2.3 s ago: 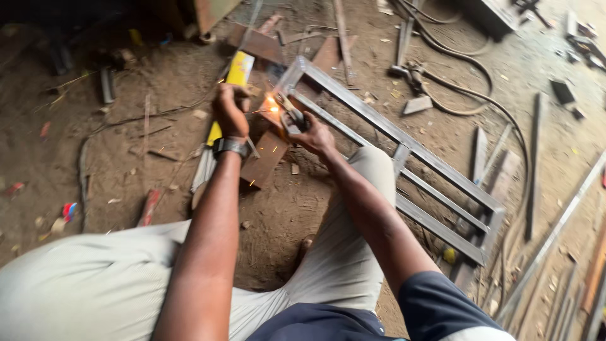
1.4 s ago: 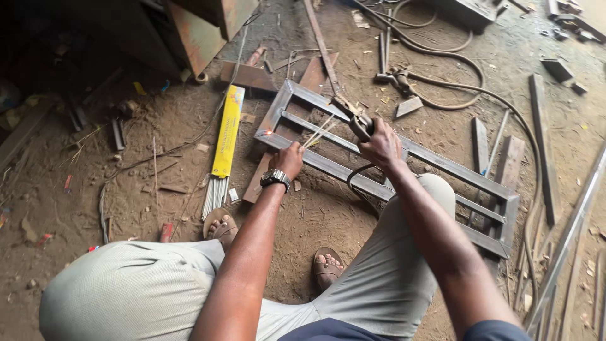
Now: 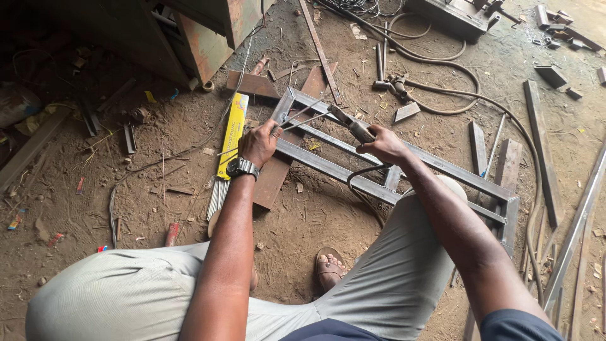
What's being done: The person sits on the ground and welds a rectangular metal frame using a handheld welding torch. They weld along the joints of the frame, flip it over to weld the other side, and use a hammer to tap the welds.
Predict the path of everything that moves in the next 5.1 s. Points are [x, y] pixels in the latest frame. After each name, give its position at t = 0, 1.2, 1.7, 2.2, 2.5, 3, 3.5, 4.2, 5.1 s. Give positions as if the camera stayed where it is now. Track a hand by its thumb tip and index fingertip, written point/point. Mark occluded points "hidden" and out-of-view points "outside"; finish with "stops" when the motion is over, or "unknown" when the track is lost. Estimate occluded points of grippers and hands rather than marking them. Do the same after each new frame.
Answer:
welding electrode holder with clamped electrode: [356, 128] [453, 115] [488, 115] [522, 199] [500, 214] [477, 199] [479, 214] [456, 204] [446, 202]
long spare welding rod: [272, 134] [255, 70] [342, 103] [405, 127] [396, 140] [380, 162] [396, 204] [427, 223] [414, 232]
left hand: [283, 127]/[277, 128] [286, 99]/[259, 89] [337, 84]/[334, 71] [401, 128]/[401, 126] [382, 142]/[381, 141] [375, 162]/[364, 160] [396, 208]/[381, 201] [429, 244]/[443, 216] [413, 251]/[435, 219]
right hand: [359, 152]/[366, 135] [463, 122]/[452, 125] [468, 128]/[474, 141] [489, 223]/[526, 227] [469, 238]/[515, 236] [452, 215]/[483, 206] [451, 231]/[488, 224] [434, 224]/[467, 212] [426, 225]/[465, 206]

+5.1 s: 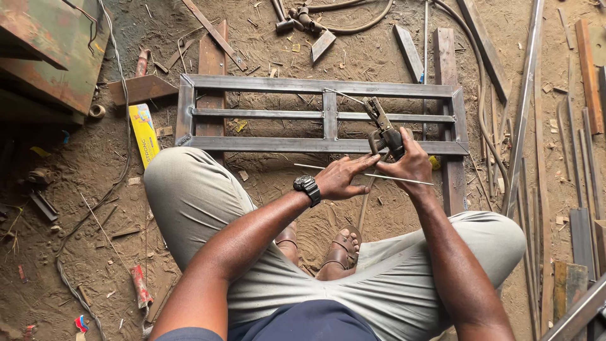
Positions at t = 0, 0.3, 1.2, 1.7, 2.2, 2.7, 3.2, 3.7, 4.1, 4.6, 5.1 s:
welding electrode holder with clamped electrode: [385, 131] [387, 133] [395, 131] [401, 130] [386, 132] [386, 133] [385, 133] [385, 133] [403, 126] [347, 152] [412, 126]
long spare welding rod: [364, 174] [365, 176] [365, 174] [368, 174] [362, 173] [362, 174] [362, 174] [363, 174] [363, 176] [362, 187] [366, 179]
left hand: [369, 192]/[379, 154] [371, 196]/[382, 156] [371, 195]/[379, 156] [376, 195]/[384, 154] [371, 194]/[377, 156] [370, 196]/[376, 157] [371, 196]/[377, 158] [372, 196]/[376, 158] [372, 197]/[377, 162] [366, 199]/[354, 193] [370, 193]/[375, 162]
right hand: [375, 162]/[405, 127] [377, 163]/[406, 129] [383, 158]/[401, 138] [385, 160]/[417, 131] [375, 165]/[406, 129] [374, 167]/[406, 131] [376, 167]/[405, 131] [374, 167]/[405, 129] [392, 151]/[413, 126] [360, 169]/[360, 138] [393, 157]/[420, 131]

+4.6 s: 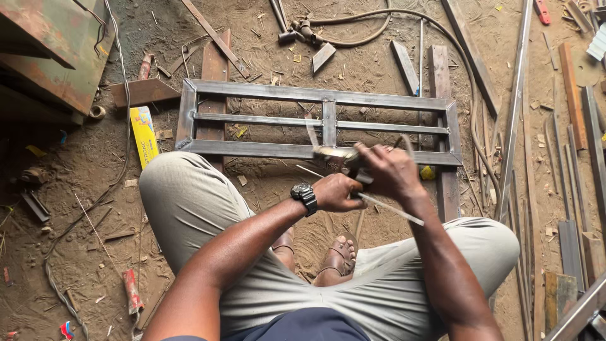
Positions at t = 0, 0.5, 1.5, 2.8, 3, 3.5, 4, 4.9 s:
welding electrode holder with clamped electrode: [347, 159] [409, 135] [374, 136] [489, 139] [422, 141] [379, 138] stops
long spare welding rod: [360, 194] [364, 186] [353, 181] [359, 186] [360, 185] [352, 182] stops
left hand: [364, 206]/[352, 200] [368, 200]/[374, 170] [361, 203]/[368, 159] [371, 207]/[375, 161] [372, 207]/[375, 161] [359, 204]/[367, 161] stops
right hand: [358, 176]/[360, 146] [391, 165]/[417, 141] [363, 168]/[392, 134] [468, 164]/[504, 139] [406, 169]/[427, 142] [367, 167]/[385, 147] stops

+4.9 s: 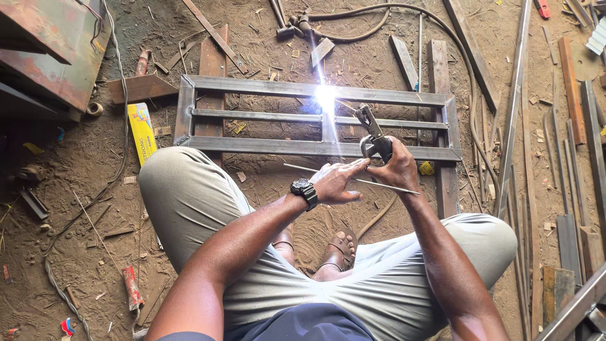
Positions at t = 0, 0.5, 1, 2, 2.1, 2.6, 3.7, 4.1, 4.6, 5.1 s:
long spare welding rod: [351, 179] [352, 178] [352, 178] [351, 178] [350, 178] [350, 178] [350, 177] [350, 177] [347, 175] [328, 181]
left hand: [362, 199]/[368, 157] [360, 199]/[367, 157] [360, 199]/[367, 157] [359, 198]/[367, 157] [361, 198]/[367, 156] [361, 198]/[367, 157] [361, 196]/[366, 156] [360, 196]/[366, 156] [359, 192]/[349, 170] [333, 194]/[330, 191]

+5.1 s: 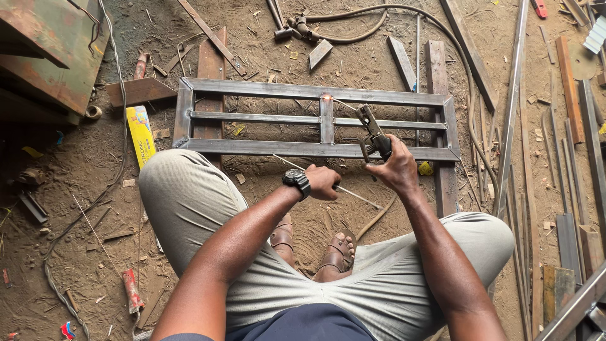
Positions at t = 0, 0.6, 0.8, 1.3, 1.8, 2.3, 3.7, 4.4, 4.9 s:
welding electrode holder with clamped electrode: [374, 134] [390, 130] [379, 134] [375, 135] [373, 135] [373, 135] [374, 149] [365, 156] [365, 156]
long spare welding rod: [328, 182] [310, 182] [307, 181] [302, 179] [304, 180] [303, 180] [298, 173] stops
left hand: [332, 195]/[329, 192] [323, 190]/[322, 185] [318, 191]/[318, 188] [312, 188]/[313, 185] [314, 187]/[315, 187] [312, 188]/[313, 187] [311, 176]/[310, 176] stops
right hand: [366, 164]/[386, 135] [379, 157]/[398, 135] [374, 165]/[390, 139] [369, 164]/[387, 138] [366, 167]/[383, 139] [367, 166]/[384, 138] [371, 182]/[393, 144] [362, 189]/[384, 150] [361, 190]/[383, 150]

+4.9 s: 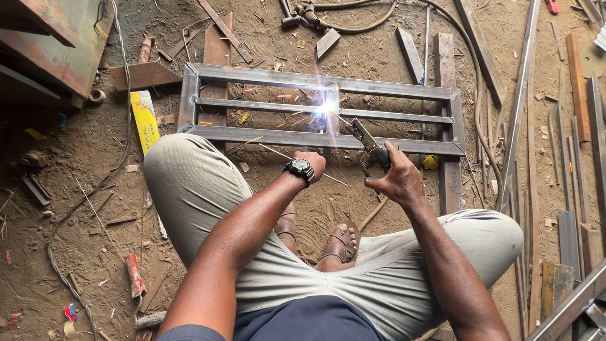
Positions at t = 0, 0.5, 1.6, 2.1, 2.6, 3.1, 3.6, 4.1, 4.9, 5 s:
welding electrode holder with clamped electrode: [370, 148] [369, 148] [368, 149] [371, 148] [372, 145] [375, 142] [371, 145] [371, 145] [390, 139] [390, 144]
right hand: [365, 181]/[388, 142] [366, 182]/[388, 142] [367, 183]/[387, 143] [367, 182]/[389, 144] [368, 179]/[390, 143] [370, 176]/[393, 139] [367, 179]/[389, 142] [367, 179]/[389, 143] [382, 173]/[409, 138] [382, 177]/[410, 142]

